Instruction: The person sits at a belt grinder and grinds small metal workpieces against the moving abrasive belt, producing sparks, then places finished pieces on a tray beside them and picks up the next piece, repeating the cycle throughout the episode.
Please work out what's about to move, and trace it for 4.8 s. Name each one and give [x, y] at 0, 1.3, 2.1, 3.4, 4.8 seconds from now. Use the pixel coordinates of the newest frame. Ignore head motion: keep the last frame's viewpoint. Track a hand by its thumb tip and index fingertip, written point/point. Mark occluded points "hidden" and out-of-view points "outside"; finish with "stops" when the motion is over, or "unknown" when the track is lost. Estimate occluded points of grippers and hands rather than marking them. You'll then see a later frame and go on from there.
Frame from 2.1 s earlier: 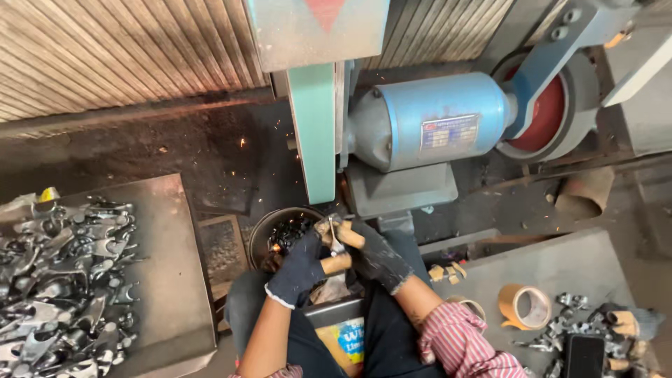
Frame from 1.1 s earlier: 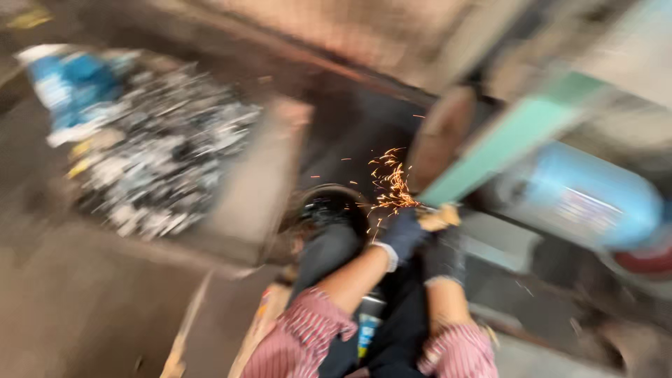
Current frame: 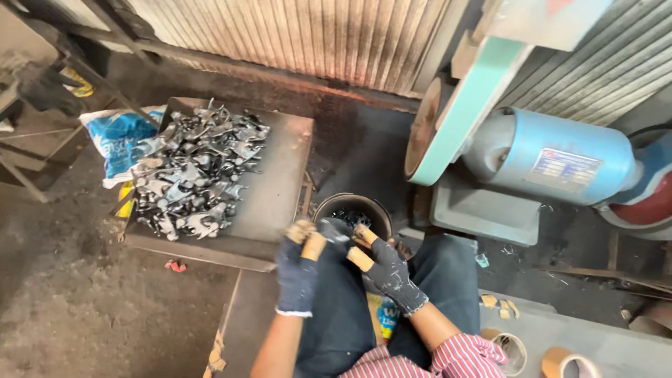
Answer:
forked metal workpiece: [334, 232] [409, 199] [436, 205] [411, 200] [430, 202]
left hand: [310, 237]/[303, 224] [405, 198]/[403, 195] [430, 216]/[431, 211] [419, 214]/[411, 212] [429, 202]/[423, 202]
right hand: [352, 257]/[358, 232] [416, 202]/[413, 200] [446, 211]/[444, 203] [426, 203]/[413, 200] [437, 203]/[429, 202]

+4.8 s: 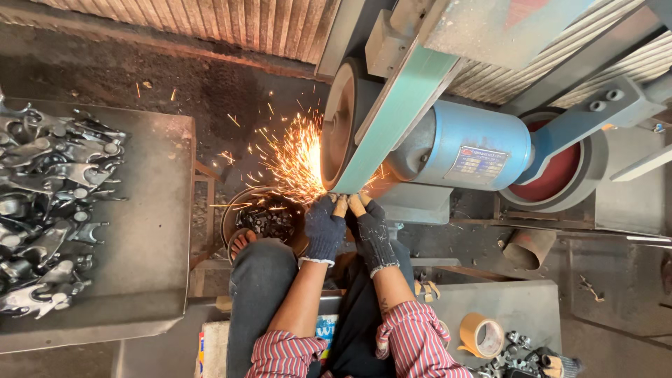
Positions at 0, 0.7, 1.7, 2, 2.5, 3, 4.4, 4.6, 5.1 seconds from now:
forked metal workpiece: [345, 195] [334, 224] [338, 229] [335, 246] [332, 206] [327, 201] [349, 195] hidden hidden
left hand: [345, 196]/[339, 195] [322, 237]/[326, 207] [333, 249]/[335, 217] [345, 269]/[338, 233] [326, 199]/[335, 201] [325, 220]/[331, 210] [346, 214]/[347, 204] [176, 242]/[176, 222] [88, 278]/[81, 267]
right hand: [354, 196]/[345, 194] [339, 242]/[345, 228] [332, 252]/[337, 212] [341, 254]/[324, 249] [322, 220]/[321, 200] [323, 212]/[320, 199] [356, 192]/[356, 189] [344, 211]/[340, 203] [288, 279]/[292, 254]

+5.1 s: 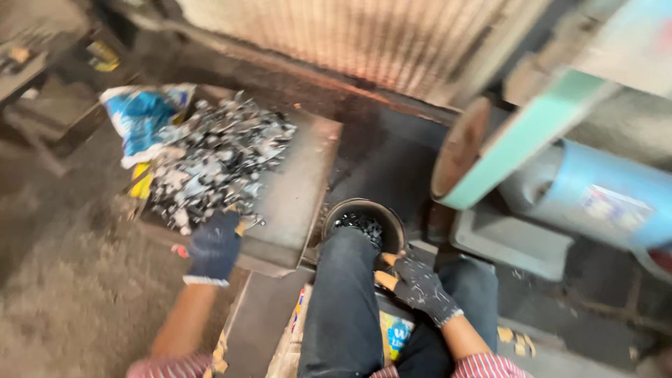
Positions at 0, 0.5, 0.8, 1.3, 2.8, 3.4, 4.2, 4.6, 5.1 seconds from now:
forked metal workpiece: hidden [431, 233] [426, 215] [436, 219] [434, 219] [434, 217] [452, 221] [457, 223] [448, 235]
left hand: [247, 225]/[245, 217] [439, 244]/[441, 237] [429, 218]/[425, 212] [438, 220]/[436, 218] [433, 229]/[422, 226] [425, 219]/[431, 218] [450, 220]/[446, 217] [453, 241]/[453, 235] [442, 250]/[449, 234]
right hand: [381, 280]/[389, 261] [435, 234]/[416, 235] [436, 214]/[423, 213] [442, 226]/[438, 226] [448, 220]/[437, 213] [439, 217]/[434, 218] [460, 226]/[451, 222] [460, 236]/[455, 228] [447, 255]/[444, 223]

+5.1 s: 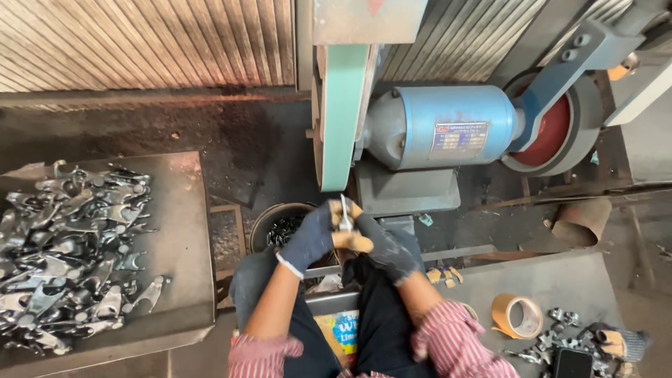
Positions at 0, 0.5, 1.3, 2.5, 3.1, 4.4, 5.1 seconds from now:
forked metal workpiece: [344, 215] [335, 223] [344, 241] [340, 225] [342, 201] hidden hidden
forked metal workpiece: [150, 295] [150, 295] [150, 295] [150, 295] [150, 295] [326, 247] [322, 208]
left hand: [346, 231]/[349, 212] [337, 228]/[339, 209] [351, 264]/[345, 231] [345, 246]/[347, 224] [342, 205]/[335, 201] [309, 250]/[290, 235] [329, 206]/[334, 207]
right hand: [346, 238]/[335, 207] [327, 239]/[329, 201] [349, 255]/[336, 238] [343, 221]/[333, 224] [346, 201]/[338, 204] [340, 240]/[328, 246] [328, 201]/[324, 201]

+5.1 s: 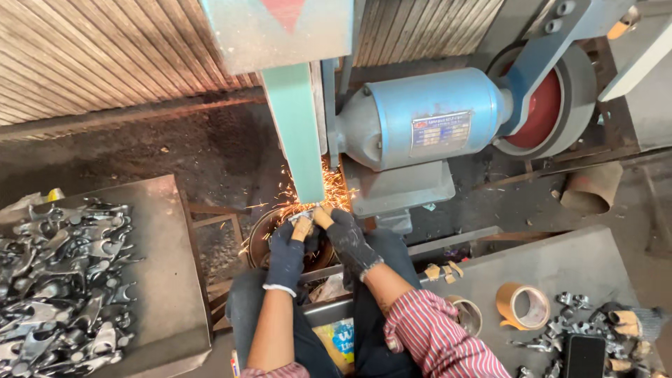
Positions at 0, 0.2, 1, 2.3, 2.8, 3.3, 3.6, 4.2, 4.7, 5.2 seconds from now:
forked metal workpiece: [308, 215] [323, 203] [336, 201] [312, 206] [310, 210] [320, 205] [327, 203] [327, 236] [320, 211] [323, 232]
left hand: [315, 211]/[322, 211] [313, 206]/[315, 202] [345, 213]/[346, 208] [325, 215]/[319, 214] [313, 212]/[322, 207] [323, 204]/[321, 200] [331, 202]/[328, 199] [329, 246]/[316, 219] [327, 220]/[331, 213] [339, 258]/[330, 225]
right hand: [313, 207]/[310, 207] [332, 203]/[330, 202] [358, 199]/[349, 197] [326, 204]/[311, 205] [317, 209]/[316, 210] [333, 203]/[326, 202] [341, 200]/[334, 199] [331, 248]/[330, 237] [317, 223]/[312, 213] [321, 257]/[312, 222]

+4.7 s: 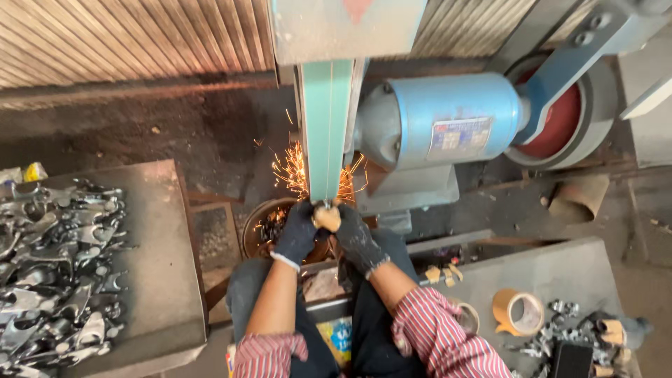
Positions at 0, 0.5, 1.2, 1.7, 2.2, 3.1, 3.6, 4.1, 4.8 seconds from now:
forked metal workpiece: [327, 207] [331, 229] [331, 212] [329, 214] [330, 217] [344, 191] [67, 310] hidden hidden
forked metal workpiece: hidden hidden hidden hidden hidden hidden hidden [82, 294] [157, 278]
left hand: [331, 216]/[335, 209] [343, 255]/[335, 221] [326, 215]/[336, 208] [315, 206]/[326, 203] [335, 238]/[333, 214] [352, 197]/[356, 195] [125, 296]/[59, 300] [94, 304]/[74, 287] [168, 280]/[157, 270]
right hand: [321, 219]/[316, 208] [328, 254]/[319, 218] [331, 242]/[324, 213] [321, 238]/[319, 230] [336, 225]/[329, 221] [351, 177]/[342, 186] [304, 252]/[309, 232] [308, 297]/[305, 268] [293, 291]/[292, 267]

